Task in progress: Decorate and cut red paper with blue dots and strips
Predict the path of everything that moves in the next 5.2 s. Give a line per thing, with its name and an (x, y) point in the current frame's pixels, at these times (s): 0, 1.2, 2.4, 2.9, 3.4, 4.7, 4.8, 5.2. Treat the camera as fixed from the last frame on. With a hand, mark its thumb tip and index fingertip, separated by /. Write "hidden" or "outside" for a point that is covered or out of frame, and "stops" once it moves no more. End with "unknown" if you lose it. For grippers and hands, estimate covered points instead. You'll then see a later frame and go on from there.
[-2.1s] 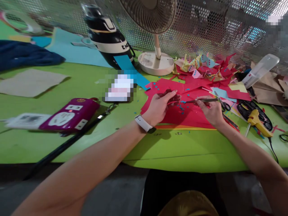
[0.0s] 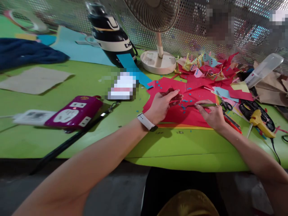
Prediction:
metal tweezers: (202, 106) (202, 105) (202, 106) (203, 106) (202, 106) (210, 100) (212, 96) (205, 86)
left hand: (180, 90)/(178, 93) (181, 90)/(179, 93) (182, 91)/(179, 94) (182, 91)/(178, 94) (182, 91)/(179, 95) (177, 87)/(175, 89) stops
right hand: (196, 106)/(194, 107) (197, 105)/(195, 106) (196, 107)/(194, 106) (197, 106)/(195, 107) (197, 106)/(194, 107) (203, 100)/(202, 99) (206, 95)/(205, 93) (201, 84)/(201, 86)

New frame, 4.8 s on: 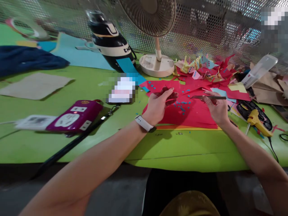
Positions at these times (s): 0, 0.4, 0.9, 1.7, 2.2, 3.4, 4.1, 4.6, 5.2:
metal tweezers: (209, 97) (203, 88) (189, 100) (205, 99) (204, 103) (201, 103) (201, 102) (203, 102) (209, 99)
folded red paper with blue dots: (160, 90) (161, 91) (156, 89) (163, 92) stops
left hand: (175, 89)/(173, 91) (176, 90)/(174, 92) (170, 86)/(168, 88) (175, 91)/(174, 93) (177, 92)/(175, 94) stops
right hand: (203, 97)/(203, 94) (199, 86)/(199, 88) (184, 101)/(183, 103) (199, 98)/(198, 99) (198, 103)/(197, 104) (196, 102)/(194, 104) (197, 102)/(195, 104) (198, 101)/(196, 103) (204, 97)/(203, 98)

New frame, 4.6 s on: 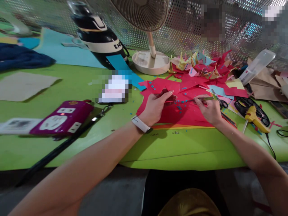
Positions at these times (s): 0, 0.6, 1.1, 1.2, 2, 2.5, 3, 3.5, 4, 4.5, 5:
metal tweezers: (199, 99) (206, 96) (196, 101) (195, 101) (194, 101) (194, 101) (194, 101) (208, 94) stops
folded red paper with blue dots: (159, 91) (159, 90) (157, 89) (157, 89) (158, 89) (158, 89) (159, 90) (168, 98) (173, 100) stops
left hand: (174, 91)/(172, 93) (173, 90)/(171, 93) (172, 89)/(169, 91) (172, 89)/(170, 91) (173, 89)/(171, 92) (173, 89)/(171, 92) (172, 89)/(171, 92) (183, 98)/(180, 101) (187, 103)/(186, 105) stops
right hand: (195, 99)/(193, 101) (200, 95)/(200, 96) (189, 101)/(189, 102) (189, 102)/(187, 102) (189, 101)/(187, 103) (189, 101)/(188, 103) (188, 102)/(187, 103) (206, 90)/(203, 93) (206, 91)/(204, 92) (205, 92)/(204, 93) (204, 93)/(204, 94)

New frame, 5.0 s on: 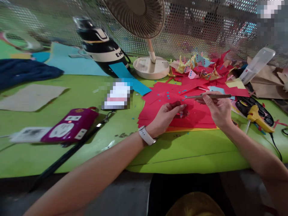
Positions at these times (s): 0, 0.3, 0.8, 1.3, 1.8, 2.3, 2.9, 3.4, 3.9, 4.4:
metal tweezers: (209, 97) (212, 95) (207, 97) (206, 100) (205, 101) stops
folded red paper with blue dots: (175, 102) (175, 102) (180, 104) (184, 105) (183, 106) stops
left hand: (187, 106)/(186, 109) (187, 106)/(186, 109) (190, 109)/(190, 112) (188, 107)/(184, 104) (189, 111)/(185, 105) (190, 111)/(186, 107) (191, 111)/(188, 106) (191, 111)/(189, 109) (190, 110)/(188, 108) (189, 109)/(187, 109)
right hand: (203, 95)/(203, 96) (208, 93)/(206, 94) (196, 101)/(196, 97) (193, 105)/(195, 97) (192, 108)/(192, 99) (192, 110)/(192, 101) stops

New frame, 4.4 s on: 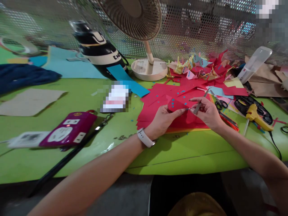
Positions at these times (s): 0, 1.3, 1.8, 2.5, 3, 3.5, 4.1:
metal tweezers: (201, 102) (210, 91) (211, 118) (208, 119) stops
folded red paper with blue dots: (180, 106) (176, 102) (162, 96) (157, 95) (163, 96) (171, 101) (173, 102)
yellow hot glue gun: (257, 117) (257, 117) (257, 117) (254, 114) (269, 100) (240, 106) (207, 113)
left hand: (188, 109)/(186, 109) (187, 109)/(184, 109) (175, 97)/(173, 98) (172, 95)/(170, 95) (178, 98)/(176, 100) (186, 107)/(184, 110) (188, 109)/(186, 113)
right hand: (190, 110)/(189, 101) (202, 106)/(196, 98) (214, 124)/(206, 123) (254, 119)/(259, 114) (258, 103)/(254, 105) unknown

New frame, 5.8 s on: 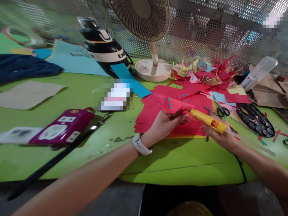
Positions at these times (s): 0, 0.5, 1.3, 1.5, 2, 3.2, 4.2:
metal tweezers: (209, 128) (209, 128) (209, 128) (209, 128) (210, 125) (207, 116) (195, 130)
folded red paper with blue dots: (177, 109) (172, 105) (158, 94) (156, 93) (152, 90) (158, 94) (165, 98)
yellow hot glue gun: (207, 121) (222, 111) (257, 126) stops
left hand: (190, 118)/(187, 120) (187, 111)/(184, 113) (173, 98)/(173, 99) (172, 96)/(171, 97) (168, 93)/(168, 93) (172, 97)/(171, 99) (177, 104)/(177, 105)
right hand: (200, 128)/(207, 130) (214, 118)/(219, 112) (255, 118)/(253, 113) (226, 118)/(218, 113) (214, 123)/(210, 123) (196, 117)/(194, 113) (190, 126)/(183, 122)

